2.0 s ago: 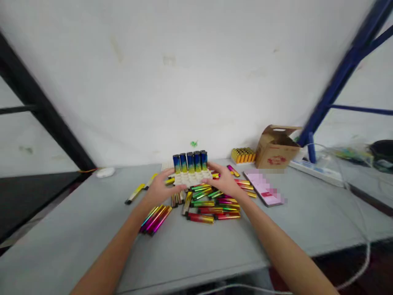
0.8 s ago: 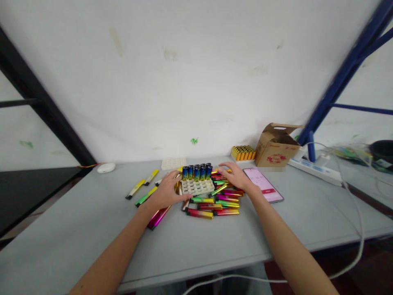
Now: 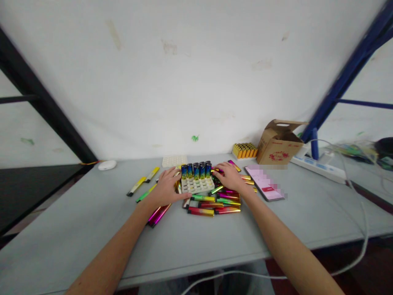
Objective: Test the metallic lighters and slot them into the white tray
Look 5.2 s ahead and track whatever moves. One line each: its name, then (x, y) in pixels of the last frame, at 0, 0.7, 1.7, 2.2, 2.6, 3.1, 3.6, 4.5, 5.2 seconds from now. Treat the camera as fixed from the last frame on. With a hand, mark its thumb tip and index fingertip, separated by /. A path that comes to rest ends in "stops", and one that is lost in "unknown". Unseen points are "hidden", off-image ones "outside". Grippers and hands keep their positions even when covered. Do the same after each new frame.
left hand: (191, 196)/(187, 176) (178, 179)/(177, 168) (175, 176)/(176, 173) (167, 177)/(167, 177) (157, 165)/(158, 169) (157, 165)/(148, 174) (173, 170)/(170, 162) (184, 183)/(183, 170) (185, 184)/(183, 173)
right hand: (214, 172)/(212, 170) (217, 166)/(213, 168) (216, 167)/(212, 172) (220, 166)/(217, 169) (222, 167)/(218, 168) (232, 166)/(227, 171) (221, 175)/(219, 176) stops

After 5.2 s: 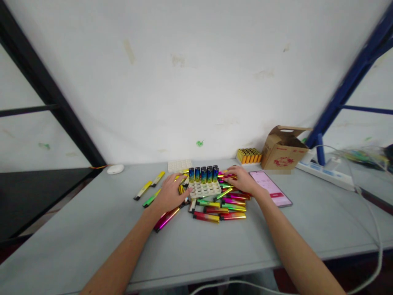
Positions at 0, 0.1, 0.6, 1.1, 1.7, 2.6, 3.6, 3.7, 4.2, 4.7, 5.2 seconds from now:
red and gold metallic lighter: hidden hidden hidden (231, 166) (235, 169) (234, 170) (233, 174) (233, 174) (232, 174) hidden hidden
left hand: (190, 189)/(188, 178) (190, 189)/(188, 178) (190, 187)/(186, 174) (190, 186)/(187, 176) (190, 185)/(188, 177) (193, 192)/(189, 179) (193, 194)/(188, 179) (193, 194)/(187, 179) (196, 197)/(190, 181) (197, 200)/(189, 172) (198, 194)/(195, 174)
right hand: (225, 180)/(224, 179) (224, 180)/(223, 179) (225, 177)/(224, 176) (230, 162)/(227, 166) (235, 159)/(236, 171) (229, 169)/(227, 169) (230, 175)/(228, 173) (229, 174)/(228, 173) (228, 175)/(226, 174) (218, 191)/(219, 165) (215, 192)/(212, 169)

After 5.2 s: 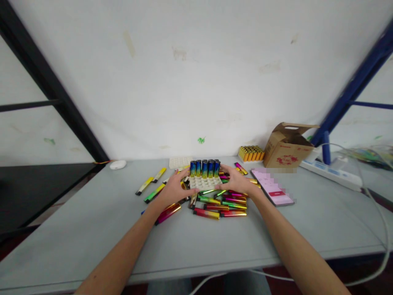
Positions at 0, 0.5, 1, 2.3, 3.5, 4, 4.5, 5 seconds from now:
white tray with blue lighters: (205, 178) (211, 156) (203, 176) (202, 181) stops
left hand: (199, 190)/(195, 170) (204, 168)/(198, 144) (197, 189)/(192, 165) (193, 193)/(187, 169) (192, 195)/(188, 170) (188, 187)/(183, 166) (180, 174)/(185, 171) (177, 172)/(183, 172)
right hand: (216, 189)/(213, 166) (222, 166)/(223, 144) (214, 188)/(211, 162) (224, 172)/(221, 172) (239, 153)/(236, 156) (236, 154)/(233, 161) (235, 156)/(238, 171) (229, 158)/(228, 161)

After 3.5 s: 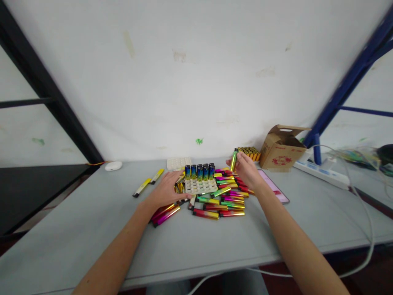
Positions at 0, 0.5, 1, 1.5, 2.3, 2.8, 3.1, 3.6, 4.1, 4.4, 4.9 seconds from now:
green and gold metallic lighter: (234, 161) (235, 163) (233, 168) (227, 164) (237, 167) (233, 167) (231, 167) (228, 168) stops
left hand: (190, 196)/(187, 171) (187, 188)/(181, 167) (178, 175)/(183, 172) (176, 173)/(182, 173) (171, 170)/(175, 173) (175, 172)/(179, 176) stops
right hand: (237, 154)/(234, 157) (234, 155)/(232, 162) (233, 157)/(236, 172) (227, 158)/(226, 162) (237, 154)/(239, 171) (232, 156)/(236, 170) (229, 159)/(233, 170) (225, 162)/(229, 171) (226, 160)/(229, 173) (226, 161)/(229, 173) (224, 164)/(226, 172)

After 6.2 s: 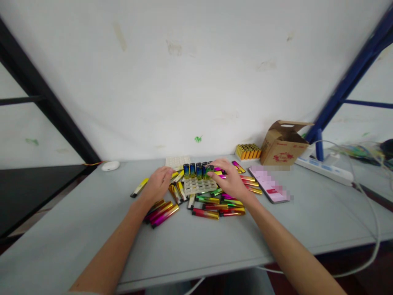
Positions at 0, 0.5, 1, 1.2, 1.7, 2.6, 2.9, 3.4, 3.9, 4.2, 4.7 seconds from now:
green and gold metallic lighter: (211, 170) (193, 173) stops
left hand: (172, 170)/(176, 173) (170, 169)/(174, 172) (171, 169)/(175, 173) (172, 170)/(175, 173) (176, 173)/(177, 175) (176, 174)/(177, 176) (177, 173)/(178, 176) (179, 176)/(179, 179) (178, 176)/(180, 176) (176, 174)/(179, 173) (175, 174)/(179, 175)
right hand: (209, 173)/(207, 168) (195, 175)/(193, 170) (196, 174)/(195, 164) (201, 169)/(200, 162) (225, 170)/(223, 169) (231, 153)/(229, 151) (225, 163)/(223, 163) (224, 176)/(221, 173) (228, 176)/(224, 175) (221, 194)/(220, 193) (218, 194)/(217, 196)

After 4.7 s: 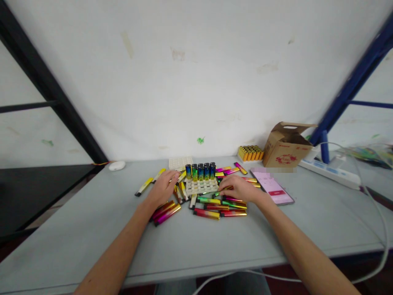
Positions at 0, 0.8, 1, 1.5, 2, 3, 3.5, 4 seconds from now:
green and gold metallic lighter: (222, 192) (222, 191) (223, 191) (229, 169) (230, 161) (224, 167) stops
left hand: (177, 174)/(182, 175) (176, 173)/(180, 178) (177, 173)/(181, 178) (185, 186)/(182, 175) (185, 184)/(185, 178) (183, 178)/(185, 179) (183, 178)/(184, 179) (179, 174)/(181, 177)
right hand: (219, 194)/(219, 196) (220, 193)/(218, 194) (221, 195)/(219, 193) (230, 166)/(229, 170) (231, 149)/(230, 165) (222, 160)/(223, 169) (220, 160)/(220, 171) (227, 155)/(219, 164)

